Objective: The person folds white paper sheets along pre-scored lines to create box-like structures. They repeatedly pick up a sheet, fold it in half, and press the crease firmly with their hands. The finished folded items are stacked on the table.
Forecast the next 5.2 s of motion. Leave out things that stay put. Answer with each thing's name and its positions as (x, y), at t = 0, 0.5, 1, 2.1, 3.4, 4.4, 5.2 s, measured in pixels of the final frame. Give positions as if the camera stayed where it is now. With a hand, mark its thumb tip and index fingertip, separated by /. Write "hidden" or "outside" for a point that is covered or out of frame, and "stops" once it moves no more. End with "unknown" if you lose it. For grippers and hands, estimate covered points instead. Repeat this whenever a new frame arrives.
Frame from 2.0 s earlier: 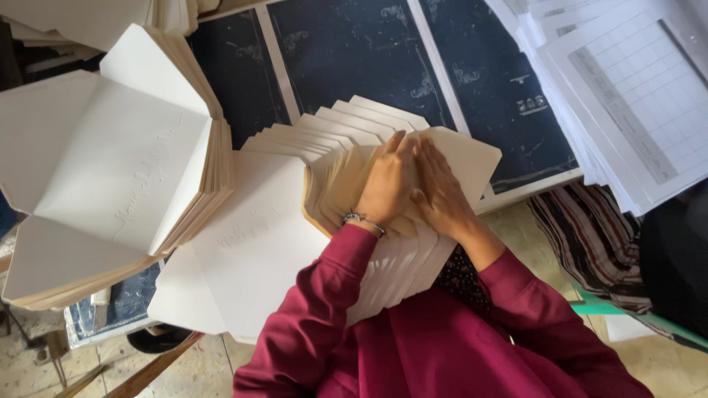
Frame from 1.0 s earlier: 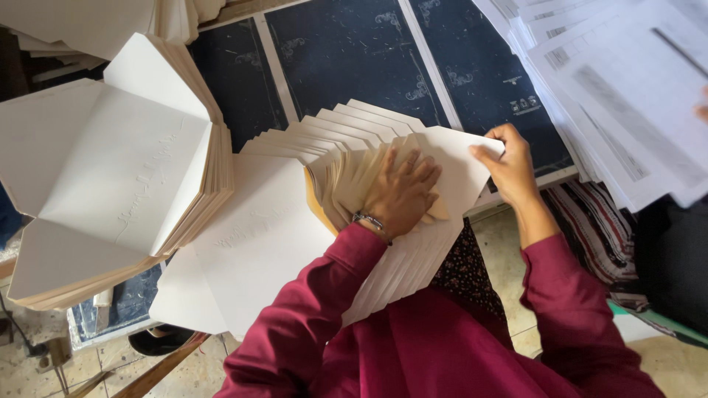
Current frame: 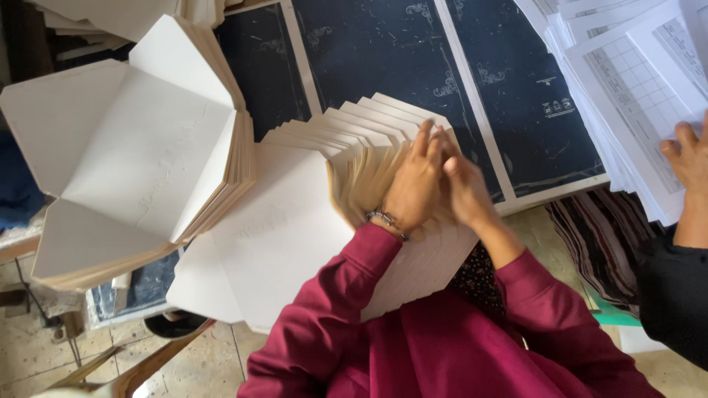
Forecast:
thick stack of white envelope blanks: (326, 223) (344, 231) (412, 187) (455, 172) (403, 185) (407, 182) (400, 183)
left hand: (438, 178)/(443, 145) (328, 212)/(337, 196) (426, 160)/(419, 137) (346, 184)/(327, 148) (326, 225)/(304, 206) (445, 205)/(445, 163) (408, 183)/(428, 156)
right hand: (452, 162)/(442, 133) (488, 197)/(484, 173) (492, 174)/(497, 164) (498, 192)/(526, 203) (481, 151)/(504, 125) (478, 132)/(489, 123) (412, 164)/(421, 133)

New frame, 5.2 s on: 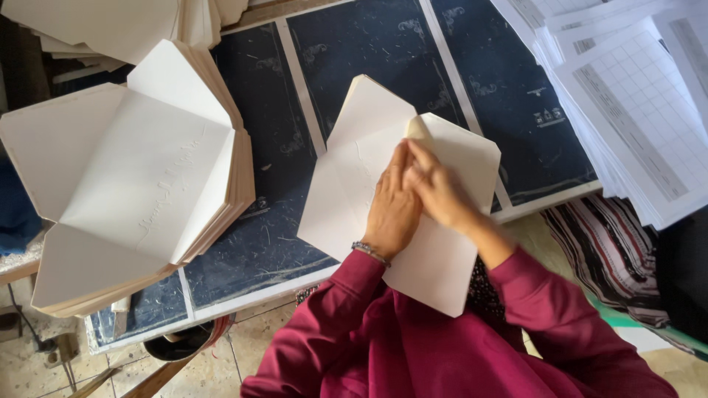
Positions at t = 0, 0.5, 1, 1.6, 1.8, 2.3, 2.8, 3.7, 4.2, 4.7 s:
thick stack of white envelope blanks: (398, 197) (389, 202) (383, 205) (388, 203) (384, 207) (376, 206) (375, 207) (369, 215) (370, 215) (360, 213)
left hand: (407, 197)/(425, 170) (432, 208)/(438, 189) (409, 187)/(419, 150) (446, 197)/(457, 180) (433, 203)/(440, 186) (421, 197)/(423, 148) (423, 187)/(440, 154) (423, 192)/(422, 150) (420, 189)/(426, 146) (420, 190)/(439, 160)
right hand: (410, 179)/(417, 148) (471, 169)/(497, 148) (451, 171)/(436, 137) (465, 174)/(493, 149) (466, 174)/(493, 153) (481, 148)/(457, 132) (447, 161)/(456, 137) (472, 144)/(448, 130) (427, 164)/(425, 137) (514, 183)/(510, 122)

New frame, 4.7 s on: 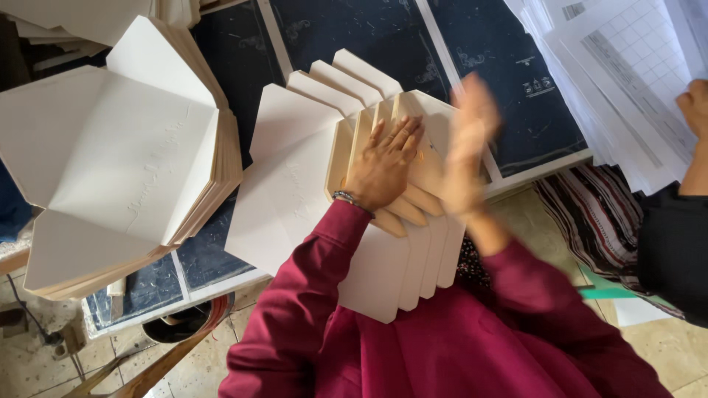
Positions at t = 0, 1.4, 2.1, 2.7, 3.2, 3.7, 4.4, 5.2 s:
thick stack of white envelope blanks: (348, 190) (347, 200) (343, 199) (346, 195) (343, 202) (342, 201) (355, 194) (367, 176)
left hand: (407, 165)/(425, 134) (416, 189)/(424, 161) (403, 159)/(419, 133) (434, 163)/(435, 150) (396, 188)/(409, 162) (384, 182)/(388, 125) (427, 185)/(384, 163) (345, 152)/(321, 161)
right hand: (495, 146)/(491, 85) (468, 109)/(443, 104) (437, 129)/(436, 113) (450, 148)/(478, 128) (453, 123)/(472, 114) (377, 183)/(390, 127) (463, 162)/(435, 145) (491, 162)/(446, 160)

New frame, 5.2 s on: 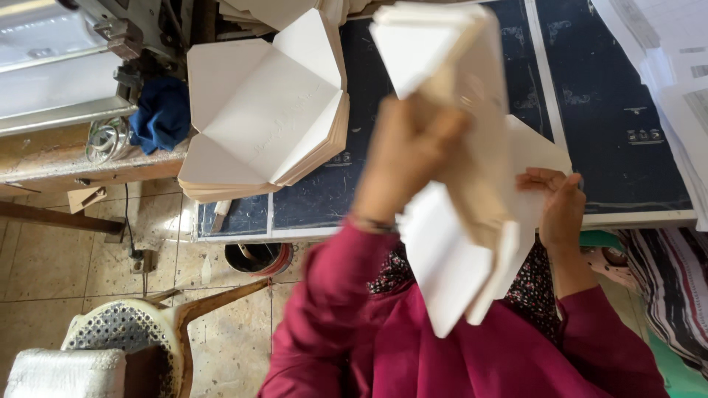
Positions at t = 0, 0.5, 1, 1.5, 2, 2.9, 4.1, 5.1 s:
thick stack of white envelope blanks: (459, 160) (217, 81) (264, 125) stops
thin stack of white envelope blanks: (529, 193) (474, 183) (466, 180) (468, 182) (470, 182) (467, 180) (453, 180) (448, 187)
left hand: (455, 123)/(432, 128) (219, 67)/(189, 30) (338, 166)/(331, 114) (509, 203)/(520, 169) (506, 205)/(516, 174) (484, 173)/(492, 141) (492, 188)/(511, 161) (508, 194)/(516, 184)
right hand: (580, 183)/(530, 179) (560, 176)/(523, 182) (541, 178)/(545, 166) (538, 184)/(568, 160) (546, 168)/(571, 156) (483, 164)/(488, 142) (556, 141)/(529, 126) (526, 178)/(563, 161)

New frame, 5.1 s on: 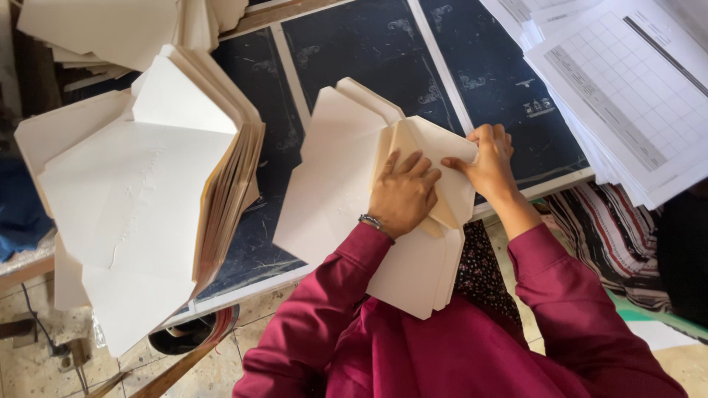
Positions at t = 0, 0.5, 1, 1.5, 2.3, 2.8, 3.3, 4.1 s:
thin stack of white envelope blanks: (376, 199) (372, 200) (373, 200) (370, 203) (358, 207) (355, 210) (379, 198) (30, 157)
left hand: (432, 195)/(437, 183) (420, 201)/(430, 172) (406, 177)/(392, 138) (433, 188)/(445, 170) (411, 192)/(413, 159) (334, 184)/(336, 165) (453, 176)/(432, 159) (98, 194)/(109, 174)
right hand: (446, 172)/(474, 148) (454, 145)/(466, 138) (398, 179)/(397, 150) (443, 170)/(469, 144) (427, 162)/(412, 132) (469, 155)/(440, 151) (495, 197)/(444, 180) (418, 197)/(413, 189)

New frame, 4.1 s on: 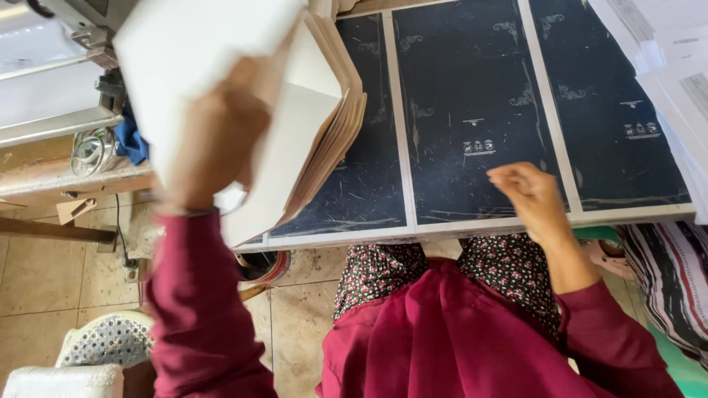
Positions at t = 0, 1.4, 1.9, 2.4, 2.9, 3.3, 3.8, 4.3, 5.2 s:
thick stack of white envelope blanks: (288, 138) (505, 87) (479, 120) (480, 120) (481, 130) (486, 138) (470, 166) (461, 170) (463, 164)
left hand: (240, 113)/(249, 101) (384, 134)/(330, 73) (393, 135)/(390, 99) (403, 140)/(384, 118) (388, 160)/(395, 137) (400, 158)/(396, 141) (401, 194)/(390, 188) (401, 206)/(381, 210) (518, 199)/(527, 169)
right hand: (495, 186)/(491, 179) (562, 92)/(563, 8) (566, 182)/(593, 70) (530, 174)/(546, 158) (558, 178)/(550, 167) (540, 193)/(541, 184) (560, 179)/(570, 164) (551, 168)/(581, 150) (549, 187)/(595, 166)

